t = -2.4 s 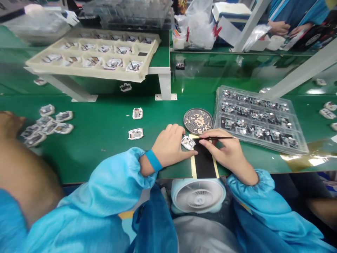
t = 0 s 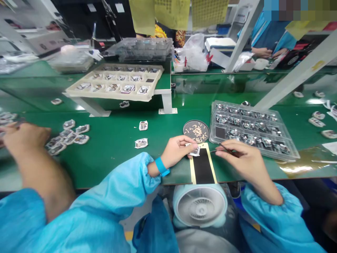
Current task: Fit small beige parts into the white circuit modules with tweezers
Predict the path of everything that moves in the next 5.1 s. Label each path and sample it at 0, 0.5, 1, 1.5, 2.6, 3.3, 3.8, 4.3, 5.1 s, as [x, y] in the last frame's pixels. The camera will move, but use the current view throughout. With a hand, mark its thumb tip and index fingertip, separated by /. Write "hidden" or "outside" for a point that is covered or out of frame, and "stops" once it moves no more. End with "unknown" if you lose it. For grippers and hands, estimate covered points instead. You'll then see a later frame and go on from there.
black tweezers: [227, 150] [213, 150] [213, 149] [210, 146] [213, 153] [207, 129] [244, 149] [254, 134] [223, 127]
white circuit module: [193, 150] [203, 143] [209, 139] [210, 139] [224, 140] [183, 131] [136, 103] stops
white circuit module: [143, 126] [143, 126] [143, 126] [143, 126] [143, 126] [143, 126] [143, 126] [179, 127] [197, 148]
left hand: [201, 146]/[196, 145] [193, 142]/[198, 139] [200, 152]/[201, 140] [202, 153]/[202, 141] [196, 153]/[201, 147] [175, 132]/[176, 132] [147, 121]/[145, 113] [189, 134]/[182, 126] [204, 145]/[203, 143]
right hand: [217, 150]/[218, 147] [202, 151]/[208, 146] [203, 148]/[211, 146] [201, 149]/[206, 144] [203, 153]/[202, 150] [200, 133]/[200, 132] [236, 148]/[228, 152] [242, 133]/[239, 135] [213, 130]/[212, 128]

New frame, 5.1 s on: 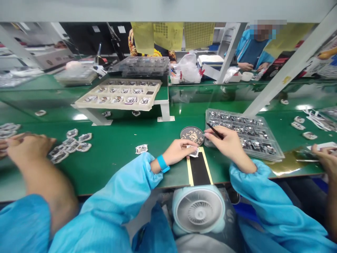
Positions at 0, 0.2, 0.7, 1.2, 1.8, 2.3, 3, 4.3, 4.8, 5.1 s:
black tweezers: [215, 131] [206, 134] [212, 144] [216, 148] [211, 146] [212, 144] [217, 146] [214, 167] [219, 160] [215, 150]
white circuit module: [193, 151] [193, 152] [194, 154] [194, 147] [197, 145] [197, 145] [199, 146] [205, 155] [205, 152] [203, 151]
small circuit board with screen: hidden [199, 141] [203, 151] [199, 151] [196, 148] [197, 147] [199, 147] hidden hidden hidden
left hand: [199, 148]/[198, 147] [199, 144]/[196, 149] [198, 145]/[199, 151] [196, 150]/[198, 141] [197, 156]/[199, 138] [200, 152]/[200, 140] [201, 154]/[202, 141] [207, 162]/[208, 150] [206, 161]/[208, 147] [205, 158]/[206, 147]
right hand: [206, 134]/[206, 133] [199, 136]/[196, 136] [204, 151]/[204, 146] [204, 154]/[205, 153] [200, 149]/[201, 152] [201, 147]/[203, 152] [201, 151]/[203, 144] [215, 162]/[207, 158] [207, 159]/[210, 148] [203, 155]/[206, 151]

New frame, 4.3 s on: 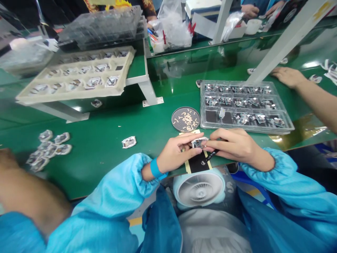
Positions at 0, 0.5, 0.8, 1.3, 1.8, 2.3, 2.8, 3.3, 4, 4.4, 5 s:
black tweezers: [212, 155] [217, 145] [211, 134] [212, 134] [209, 133] [213, 137] [213, 137] [203, 136] [209, 117] [236, 132] [235, 132]
white circuit module: [199, 143] [200, 140] [198, 140] [196, 139] [196, 142] [197, 145] [199, 147] [203, 144] [162, 114] [147, 110] [116, 103]
left hand: [203, 151]/[204, 135] [201, 150]/[203, 132] [200, 146]/[201, 131] [197, 142]/[199, 131] [197, 141]/[197, 135] [194, 142]/[197, 135] [193, 143]/[196, 137] [191, 142]/[195, 134] [157, 115]/[155, 112] unknown
right hand: [212, 150]/[202, 145] [203, 145]/[206, 133] [198, 142]/[201, 136] [196, 141]/[201, 137] [195, 141]/[199, 139] [199, 141]/[200, 134] [201, 138]/[200, 137] [197, 140]/[194, 137] [200, 117]/[199, 118] [230, 129]/[219, 136] [231, 127]/[219, 133]

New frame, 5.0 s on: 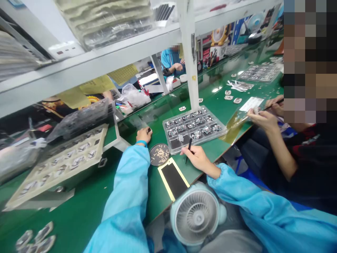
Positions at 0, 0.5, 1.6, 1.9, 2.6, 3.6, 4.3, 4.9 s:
black tweezers: [189, 150] [187, 153] [179, 159] [177, 160] [180, 156] [182, 149] [183, 135] [184, 137]
white circuit module: [149, 131] [152, 158] [162, 172] [162, 172] [162, 174] [155, 169] stops
left hand: [154, 131]/[152, 128] [148, 152]/[157, 155] [166, 172]/[169, 165] [166, 175]/[169, 166] [165, 169]/[171, 166] [159, 166]/[162, 161] [163, 167]/[161, 164] [164, 167]/[162, 164]
right hand: [182, 148]/[181, 155] [178, 158]/[177, 158] [173, 168]/[172, 164] [171, 169]/[171, 165] [175, 166]/[179, 162] [178, 149]/[180, 156] [178, 142]/[182, 139] [180, 143]/[180, 141]

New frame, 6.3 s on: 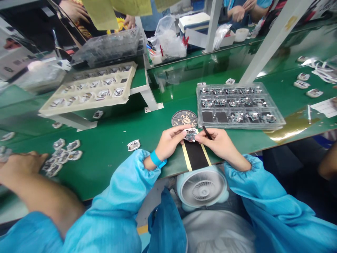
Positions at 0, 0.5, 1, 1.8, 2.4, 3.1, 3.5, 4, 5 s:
black tweezers: [207, 133] [205, 138] [207, 133] [208, 131] [211, 133] [197, 115] [185, 115] [182, 122] [188, 115]
white circuit module: [191, 134] [191, 136] [192, 134] [192, 133] [195, 132] [177, 120] [172, 112] [166, 118] [173, 116]
left hand: [189, 132]/[191, 127] [193, 136]/[193, 128] [193, 138]/[194, 128] [195, 140]/[193, 127] [192, 136]/[196, 130] [181, 127]/[181, 124] [174, 123]/[176, 120] [175, 124]/[177, 120] [172, 123]/[173, 122]
right hand: [195, 138]/[196, 140] [193, 143]/[194, 144] [197, 137]/[198, 141] [195, 136]/[200, 133] [195, 138]/[198, 136] [185, 120]/[186, 120] [176, 119]/[177, 119] [181, 122]/[175, 122] [186, 115]/[184, 115]

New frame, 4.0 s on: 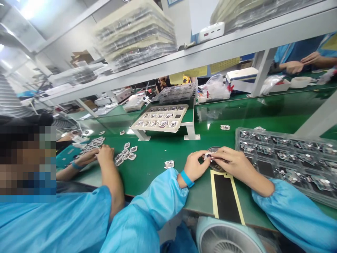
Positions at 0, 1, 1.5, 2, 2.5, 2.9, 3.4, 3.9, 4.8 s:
black tweezers: [217, 159] [225, 153] [246, 144] [240, 143] [235, 150] [244, 158] [243, 163] [246, 165] [253, 140]
white circuit module: [209, 156] [213, 155] [179, 134] [175, 135] [169, 137] stops
white circuit module: [225, 127] [225, 127] [225, 127] [225, 127] [221, 131] [219, 169] [215, 172] [217, 170] [212, 163]
left hand: [210, 158]/[212, 155] [208, 156]/[208, 155] [176, 133]/[175, 132] [220, 139]/[213, 135] [220, 135]/[214, 128] [222, 180]/[219, 164] [224, 177]/[221, 166] [218, 165]/[219, 163] [217, 168]/[211, 156]
right hand: [216, 158]/[210, 156] [222, 153]/[220, 152] [237, 141]/[234, 144] [233, 143]/[233, 146] [228, 152]/[227, 151] [235, 158]/[236, 159] [233, 167]/[235, 165] [236, 170]/[236, 169] [247, 147]/[253, 147]

